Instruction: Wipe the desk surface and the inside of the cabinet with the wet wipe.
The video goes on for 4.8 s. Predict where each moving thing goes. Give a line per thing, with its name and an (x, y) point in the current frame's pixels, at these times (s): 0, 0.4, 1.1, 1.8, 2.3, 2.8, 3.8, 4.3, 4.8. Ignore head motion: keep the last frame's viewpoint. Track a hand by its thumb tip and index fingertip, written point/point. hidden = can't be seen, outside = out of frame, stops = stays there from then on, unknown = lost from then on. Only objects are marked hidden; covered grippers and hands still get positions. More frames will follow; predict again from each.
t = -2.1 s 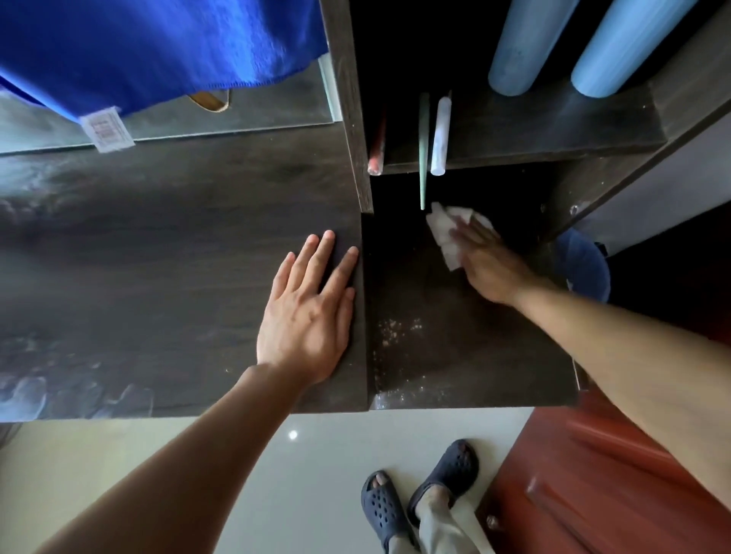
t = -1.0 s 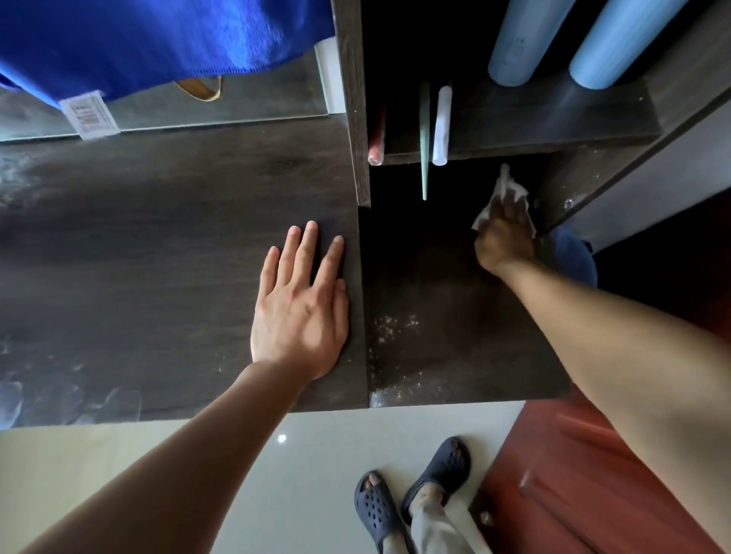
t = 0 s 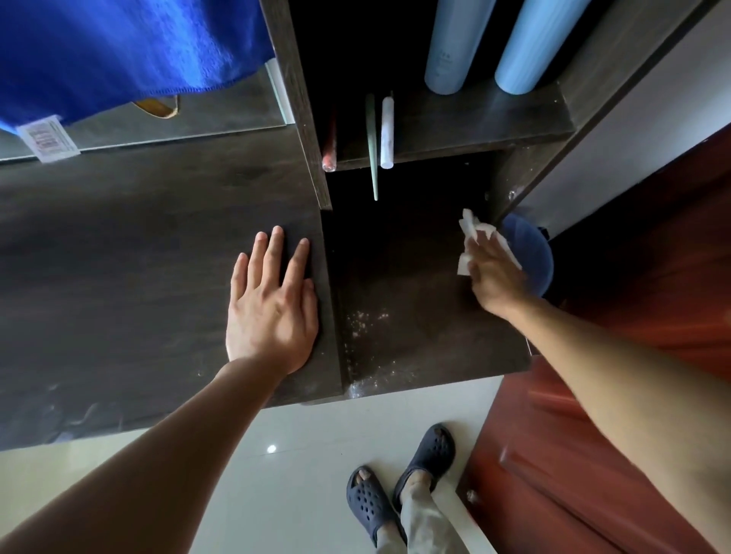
white wet wipe: (480, 240) (347, 254) (369, 373) (403, 262) (419, 283) (349, 263) (354, 307) (326, 404) (310, 404)
right hand: (476, 265)/(471, 235) (343, 263)/(337, 240) (374, 390)/(351, 385) (406, 279)/(392, 255) (424, 321)/(406, 280) (342, 287)/(336, 252) (354, 335)/(340, 308) (328, 414)/(327, 411) (306, 408)/(304, 404)

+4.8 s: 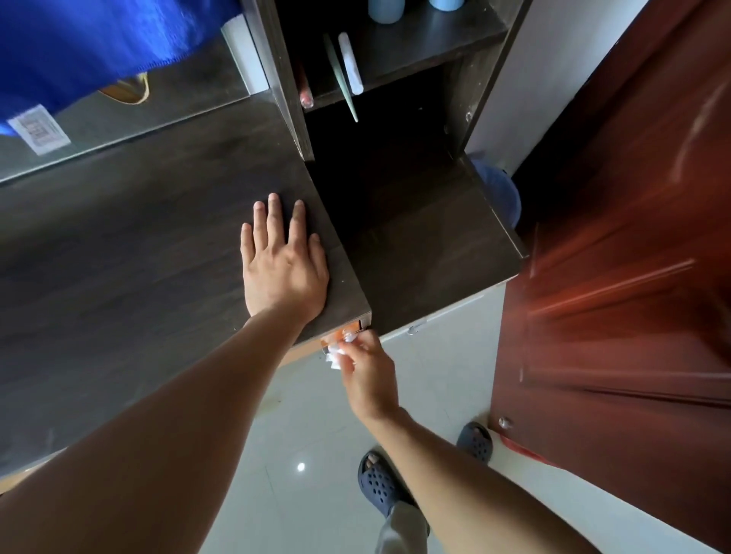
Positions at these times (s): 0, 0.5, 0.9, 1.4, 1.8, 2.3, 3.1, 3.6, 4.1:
white wet wipe: (339, 351) (409, 294) (462, 263) (434, 243) (478, 199) (443, 180) (377, 218) (509, 245) (516, 259)
left hand: (310, 235)/(293, 204) (309, 235)/(292, 203) (311, 230)/(291, 201) (310, 229)/(289, 202) (311, 228)/(290, 201) (311, 228)/(290, 201) (311, 228)/(290, 200) (311, 227)/(289, 202) (325, 230)/(308, 202)
right hand: (336, 355)/(333, 353) (412, 331)/(395, 304) (454, 286)/(445, 267) (428, 269)/(422, 245) (464, 227)/(458, 202) (435, 198)/(434, 164) (390, 246)/(364, 222) (511, 273)/(498, 243) (510, 291)/(504, 263)

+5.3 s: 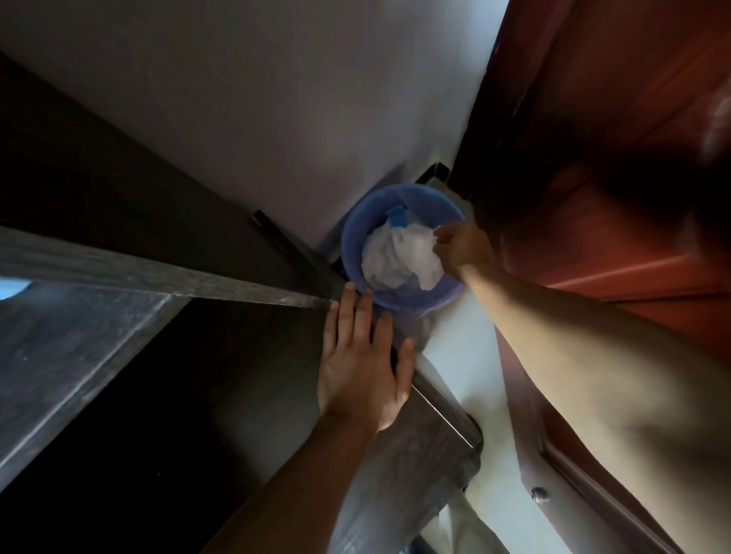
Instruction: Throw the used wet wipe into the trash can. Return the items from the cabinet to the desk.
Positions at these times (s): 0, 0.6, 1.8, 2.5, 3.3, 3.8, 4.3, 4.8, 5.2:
white wet wipe: (423, 256) (419, 271) hidden hidden hidden hidden hidden hidden hidden
blue bottle with round cap: (10, 287) (10, 287) (10, 287) outside hidden hidden outside outside outside
right hand: (440, 244)/(435, 231) (440, 274)/(442, 260) outside outside unknown

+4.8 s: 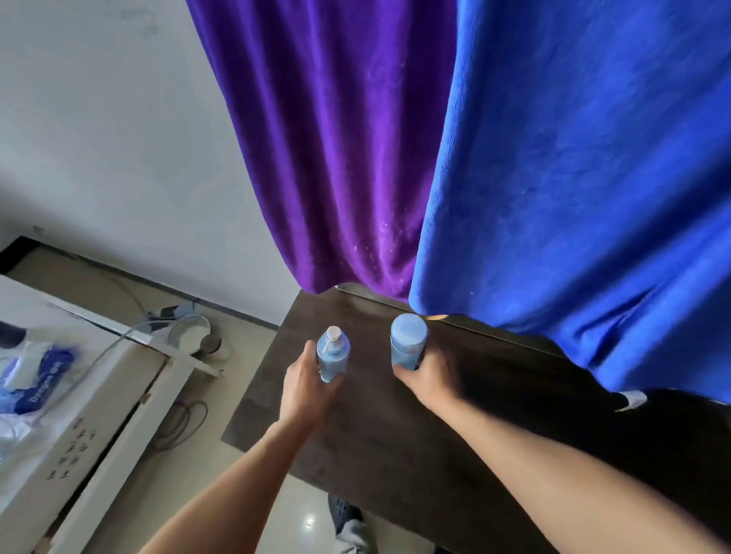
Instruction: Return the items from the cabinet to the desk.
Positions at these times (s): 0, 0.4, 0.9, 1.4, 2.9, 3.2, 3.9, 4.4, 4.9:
blue pump bottle: (332, 353) (336, 309) (344, 304) stops
blue bottle with round cap: (408, 342) (391, 316) (383, 312) stops
pair of makeup brushes: outside outside outside outside outside outside outside outside (544, 544)
left hand: (343, 373)/(323, 360) (342, 320)/(332, 305) (340, 357)/(337, 354) outside/(490, 544) outside outside outside outside outside
right hand: (395, 365)/(411, 346) (372, 333)/(394, 321) (415, 381)/(426, 372) outside outside outside outside outside outside/(553, 543)

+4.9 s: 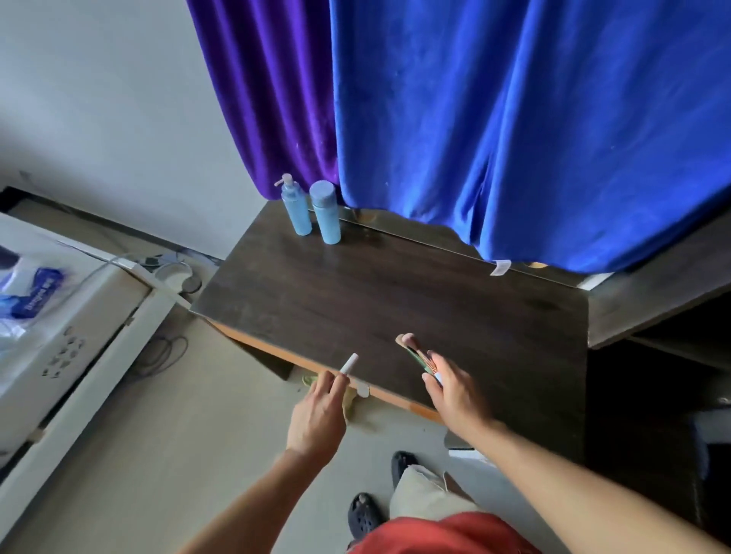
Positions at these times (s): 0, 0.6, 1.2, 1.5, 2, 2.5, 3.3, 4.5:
red lip gloss tube: (346, 367) (334, 253) (347, 240) (345, 241) (341, 254) stops
pair of makeup brushes: (425, 362) (383, 259) (371, 249) (376, 253) (374, 264) stops
left hand: (326, 418)/(346, 385) (324, 275)/(332, 259) (336, 259)/(349, 243) (333, 262)/(346, 244) (366, 273)/(373, 270) (542, 413)/(549, 401) outside outside
right hand: (429, 377)/(431, 359) (384, 265)/(392, 268) (367, 248)/(376, 251) (373, 253)/(379, 261) (409, 288)/(413, 290) (610, 446)/(611, 442) outside outside

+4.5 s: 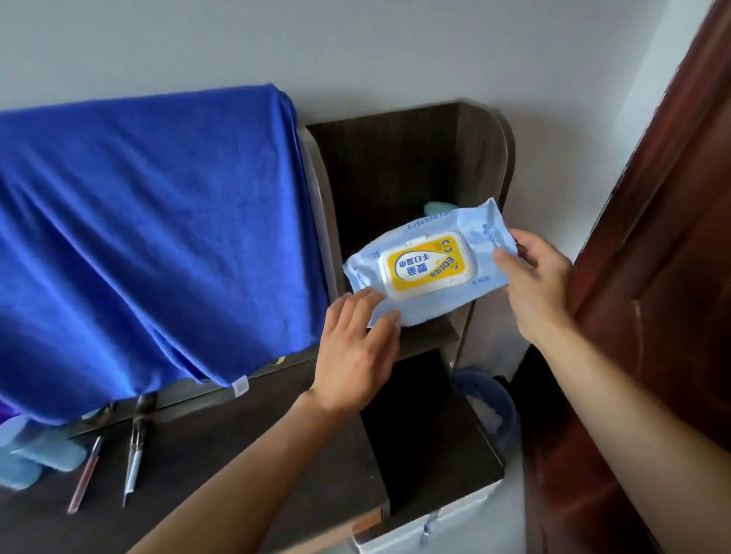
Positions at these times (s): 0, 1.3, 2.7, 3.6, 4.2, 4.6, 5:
pack of wet wipes with yellow lid: (427, 265) (331, 451) (339, 454) stops
round rose-gold powder jar: hidden (422, 247) (397, 257) (348, 350) (139, 513) (136, 449) (170, 420)
small white cream jar: hidden hidden (426, 233) (409, 291) (217, 440) (181, 416) (193, 405)
left hand: (391, 324)/(389, 314) (307, 471)/(298, 448) (410, 271)/(394, 234) (361, 367)/(346, 324) (151, 531)/(122, 488) (146, 458)/(127, 434) (182, 425)/(169, 412)
right hand: (495, 254)/(497, 233) (330, 418)/(326, 405) (431, 256)/(435, 224) (404, 312)/(411, 274) (226, 458)/(230, 411) (193, 436)/(191, 403) (202, 428)/(204, 396)

